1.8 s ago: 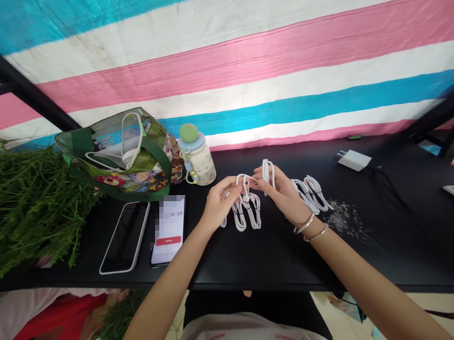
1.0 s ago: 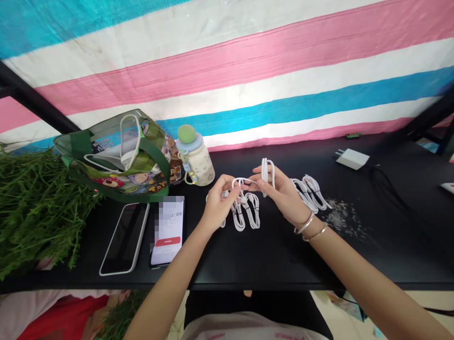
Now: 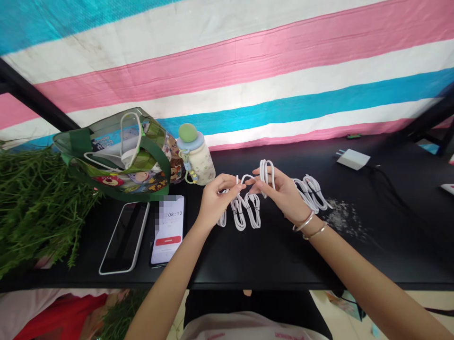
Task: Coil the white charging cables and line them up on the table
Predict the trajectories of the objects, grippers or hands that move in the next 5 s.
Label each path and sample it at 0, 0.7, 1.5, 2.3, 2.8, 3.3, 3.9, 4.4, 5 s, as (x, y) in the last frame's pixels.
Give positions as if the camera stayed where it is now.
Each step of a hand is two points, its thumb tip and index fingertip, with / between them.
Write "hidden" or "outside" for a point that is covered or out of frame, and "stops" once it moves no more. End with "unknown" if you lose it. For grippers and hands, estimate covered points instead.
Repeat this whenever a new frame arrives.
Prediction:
white charging cable: (264, 176) (249, 186) (244, 189) stops
left hand: (243, 185)/(237, 186) (246, 187)/(245, 184) (249, 185)/(248, 184) (241, 177)/(238, 182) (244, 180)/(240, 184) (250, 183)/(246, 186) (247, 182)/(245, 184) (252, 187)/(253, 185) (254, 188)/(254, 190)
right hand: (254, 180)/(251, 175) (241, 197)/(237, 185) (246, 193)/(232, 181) (275, 162)/(261, 162) (275, 162)/(272, 155) (252, 186)/(251, 173) (256, 177)/(264, 167) (246, 193)/(243, 182) (242, 197)/(241, 184)

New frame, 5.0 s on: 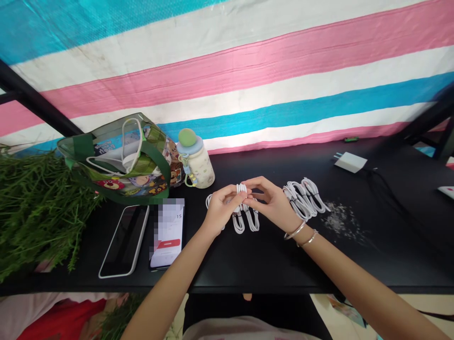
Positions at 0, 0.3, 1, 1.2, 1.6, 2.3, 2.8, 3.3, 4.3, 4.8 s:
white charging cable: (241, 194) (242, 193) (243, 192) (244, 193) (246, 193) (247, 198) (247, 196) stops
left hand: (252, 191)/(252, 194) (251, 190)/(252, 192) (251, 190)/(255, 190) (249, 191)/(251, 194) (241, 194)/(241, 196) (235, 190)/(236, 199) (237, 190)/(240, 193) (237, 190)/(241, 193) (232, 191)/(243, 192) (231, 191)/(243, 191)
right hand: (240, 200)/(239, 188) (237, 206)/(231, 183) (242, 200)/(231, 181) (245, 199)/(231, 180) (248, 198)/(234, 182) (249, 199)/(232, 186) (249, 201)/(236, 186) (246, 200)/(238, 188) (245, 207)/(245, 193) (293, 238)/(286, 236)

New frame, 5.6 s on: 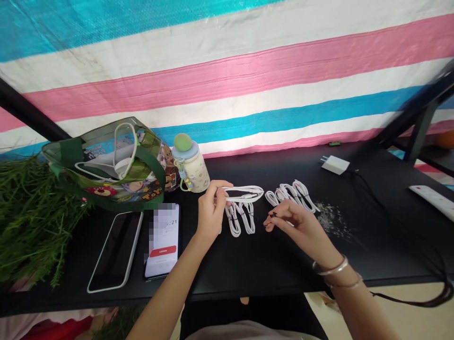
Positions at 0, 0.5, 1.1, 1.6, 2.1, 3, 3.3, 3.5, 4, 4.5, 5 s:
white charging cable: (243, 194) (241, 193) (249, 199) (250, 200) (259, 224) (245, 254) stops
black twist tie: (272, 214) hidden hidden (248, 189) (256, 188) (235, 207) (238, 208) (240, 207) (244, 202) (248, 202) (251, 200)
left hand: (222, 189)/(231, 188) (221, 185)/(228, 187) (229, 190)/(235, 193) (229, 190)/(236, 190) (240, 212)/(250, 212) (230, 213)/(233, 209) (235, 206)/(233, 211) (233, 203)/(233, 208) (238, 206)/(239, 213) (242, 210)/(241, 223) (239, 205)/(242, 210)
right hand: (267, 216)/(272, 218) (242, 203)/(246, 201) (241, 200)/(244, 194) (245, 192)/(251, 190) (258, 181)/(265, 181) (238, 210)/(240, 212) (239, 209)/(241, 212) (241, 206)/(243, 208) (250, 198)/(250, 203) (251, 196)/(251, 202) (254, 193)/(254, 201)

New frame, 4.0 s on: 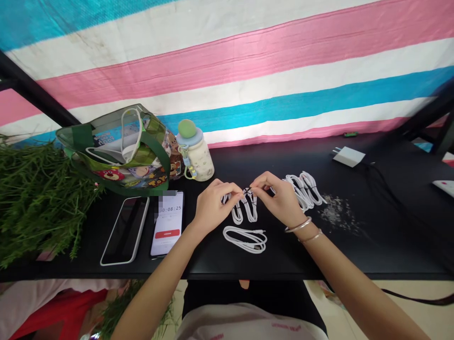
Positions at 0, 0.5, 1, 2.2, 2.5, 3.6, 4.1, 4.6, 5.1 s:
left hand: (241, 193)/(241, 201) (244, 197)/(242, 209) (241, 192)/(244, 198) (246, 195)/(251, 203) (249, 198)/(254, 209) (238, 189)/(242, 199) (250, 200)/(249, 217) (241, 198)/(244, 215) (244, 251)/(243, 226)
right hand: (252, 186)/(252, 190) (253, 184)/(254, 190) (257, 181)/(256, 189) (254, 181)/(253, 189) (254, 181)/(253, 190) (258, 178)/(253, 184) (254, 179)/(250, 188) (253, 184)/(251, 189) (247, 193)/(247, 200)

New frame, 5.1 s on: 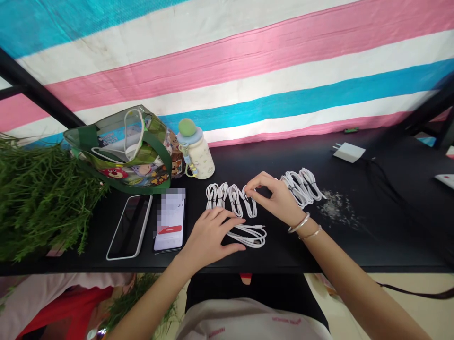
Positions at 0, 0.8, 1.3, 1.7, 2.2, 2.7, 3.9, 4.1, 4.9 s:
white charging cable: (246, 236) (243, 235) (242, 234) (244, 231) (246, 223) (262, 194) (245, 182) stops
black twist tie: (245, 194) (245, 195) (245, 194) (245, 194) (246, 190) (258, 179) hidden hidden hidden
left hand: (244, 246)/(243, 222) (245, 244)/(236, 230) (246, 250)/(243, 226) (238, 233)/(247, 225) (228, 219)/(249, 217) (250, 191)/(261, 189) (230, 179)/(240, 177) (230, 178)/(241, 178) (231, 178)/(238, 175)
right hand: (246, 189)/(245, 196) (247, 187)/(245, 194) (247, 189)/(246, 195) (247, 188)/(246, 194) (247, 187)/(247, 188) (254, 177)/(259, 179) (241, 190)/(241, 189) (240, 190)/(242, 193) (242, 189)/(241, 186)

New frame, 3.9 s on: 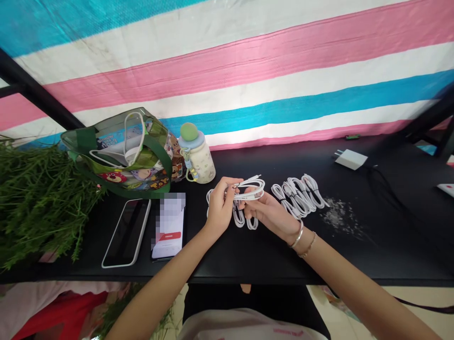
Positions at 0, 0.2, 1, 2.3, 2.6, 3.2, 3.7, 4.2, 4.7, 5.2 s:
white charging cable: (248, 190) (248, 189) (247, 187) (248, 185) (248, 186) (246, 185) (249, 188) (243, 186) (240, 185) (245, 188)
left hand: (233, 185)/(242, 184) (233, 185)/(244, 184) (233, 184)/(241, 182) (238, 186)/(243, 183) (239, 187)/(244, 184) (233, 186)/(240, 181) (237, 188)/(244, 185) (231, 187)/(235, 186) (227, 186)/(231, 187) (233, 187)/(245, 191)
right hand: (244, 198)/(244, 196) (244, 198)/(245, 200) (246, 198)/(244, 193) (252, 194)/(248, 190) (251, 195)/(247, 191) (257, 191)/(251, 187) (258, 188)/(257, 188) (251, 192)/(251, 191) (243, 198)/(246, 196) (244, 199)/(242, 209)

